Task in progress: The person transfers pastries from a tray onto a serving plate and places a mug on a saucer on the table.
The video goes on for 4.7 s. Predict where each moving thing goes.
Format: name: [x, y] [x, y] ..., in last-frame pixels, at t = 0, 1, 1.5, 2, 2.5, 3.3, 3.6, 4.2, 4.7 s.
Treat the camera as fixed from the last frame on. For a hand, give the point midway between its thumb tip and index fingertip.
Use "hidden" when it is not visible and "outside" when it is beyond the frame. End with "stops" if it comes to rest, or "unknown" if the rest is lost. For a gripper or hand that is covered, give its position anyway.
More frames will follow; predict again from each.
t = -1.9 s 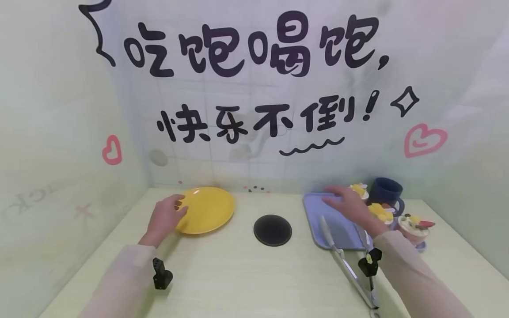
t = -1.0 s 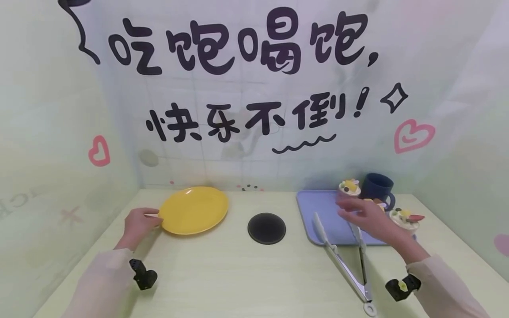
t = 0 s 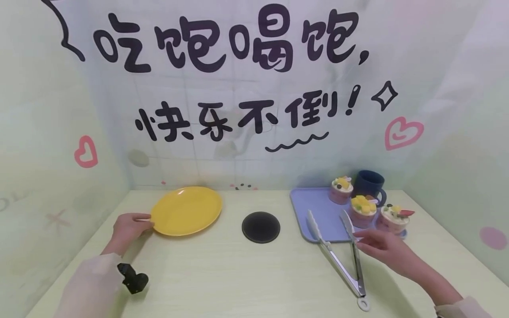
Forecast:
metal serving tongs: [342, 255] [342, 255] [342, 255] [343, 253] [342, 254] [345, 250] [345, 249] [345, 244] [346, 243]
right hand: [348, 240] [351, 257] [346, 251] [343, 252] [343, 254] [346, 251] [346, 250] [348, 246] [342, 244]

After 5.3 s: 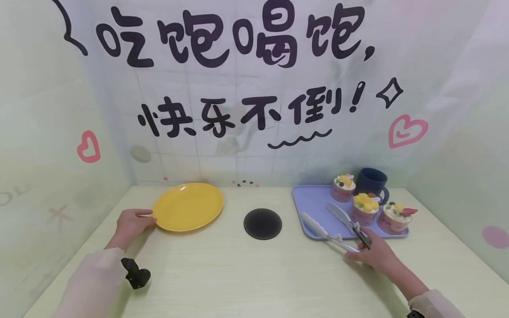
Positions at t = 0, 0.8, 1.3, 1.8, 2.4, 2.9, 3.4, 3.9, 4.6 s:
metal serving tongs: [348, 237] [360, 230] [369, 226] [380, 222] [390, 222] [394, 221] [395, 221] [391, 222] [389, 223]
right hand: [346, 240] [356, 232] [365, 229] [378, 227] [389, 226] [391, 225] [392, 225] [387, 225] [380, 224]

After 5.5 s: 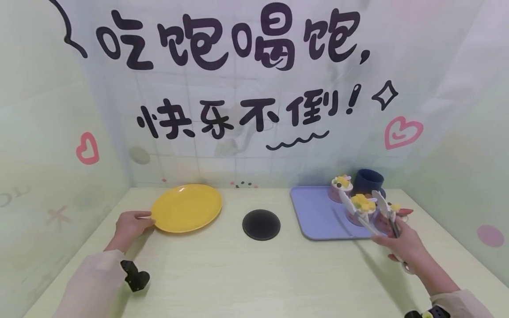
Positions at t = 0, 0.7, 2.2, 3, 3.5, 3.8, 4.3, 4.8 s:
metal serving tongs: [383, 224] [378, 228] [377, 230] [376, 232] [376, 234] [376, 234] [378, 235] [381, 235]
right hand: [371, 227] [368, 231] [367, 232] [368, 232] [372, 235] [372, 237] stops

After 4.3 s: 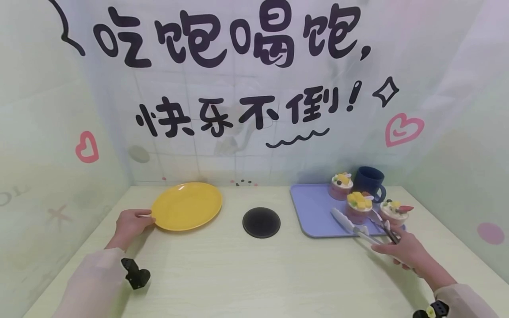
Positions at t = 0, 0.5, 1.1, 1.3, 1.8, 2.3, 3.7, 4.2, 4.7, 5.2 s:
metal serving tongs: [379, 233] [381, 233] [381, 232] [381, 232] [381, 231] [377, 230] [363, 223] [358, 220] [353, 217] [347, 212]
pink cupcake with yellow mango topping: [359, 206] [359, 206] [359, 206] [359, 206] [359, 205] [355, 203] [341, 196] [336, 195] [330, 191] [324, 186]
right hand: [374, 236] [376, 235] [376, 237] [377, 236] [376, 235] [373, 234] [360, 226] [356, 225] [349, 220] [344, 215]

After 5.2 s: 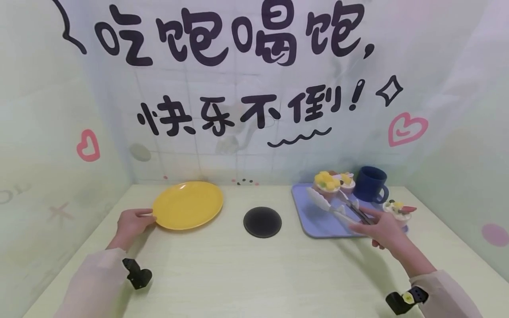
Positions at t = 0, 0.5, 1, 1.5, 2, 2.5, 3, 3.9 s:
metal serving tongs: [349, 212] [345, 208] [342, 202] [334, 199] [326, 194] [315, 191] [309, 188] [289, 190]
pink cupcake with yellow mango topping: [326, 185] [321, 183] [319, 177] [312, 175] [304, 170] [293, 168] [288, 168] [270, 170]
right hand: [347, 215] [342, 212] [340, 206] [332, 203] [323, 197] [313, 195] [307, 193] [287, 195]

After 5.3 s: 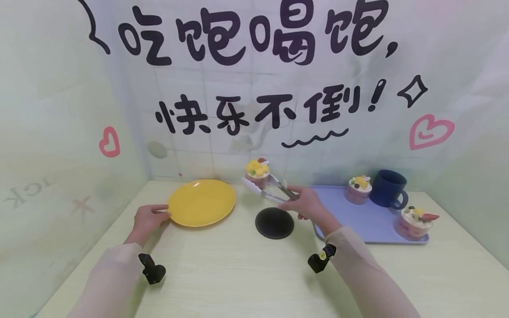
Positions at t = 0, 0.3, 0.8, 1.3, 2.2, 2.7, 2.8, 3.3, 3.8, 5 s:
metal serving tongs: [275, 193] [269, 192] [260, 193] [250, 194] [230, 203] [227, 205] [226, 205] [220, 204] [216, 205] [208, 200]
pink cupcake with yellow mango topping: [257, 174] [251, 176] [242, 177] [231, 179] [213, 189] [208, 192] [207, 193] [203, 193] [200, 194] [193, 188]
right hand: [274, 196] [266, 197] [259, 197] [249, 198] [231, 206] [226, 208] [225, 208] [219, 209] [215, 209] [207, 204]

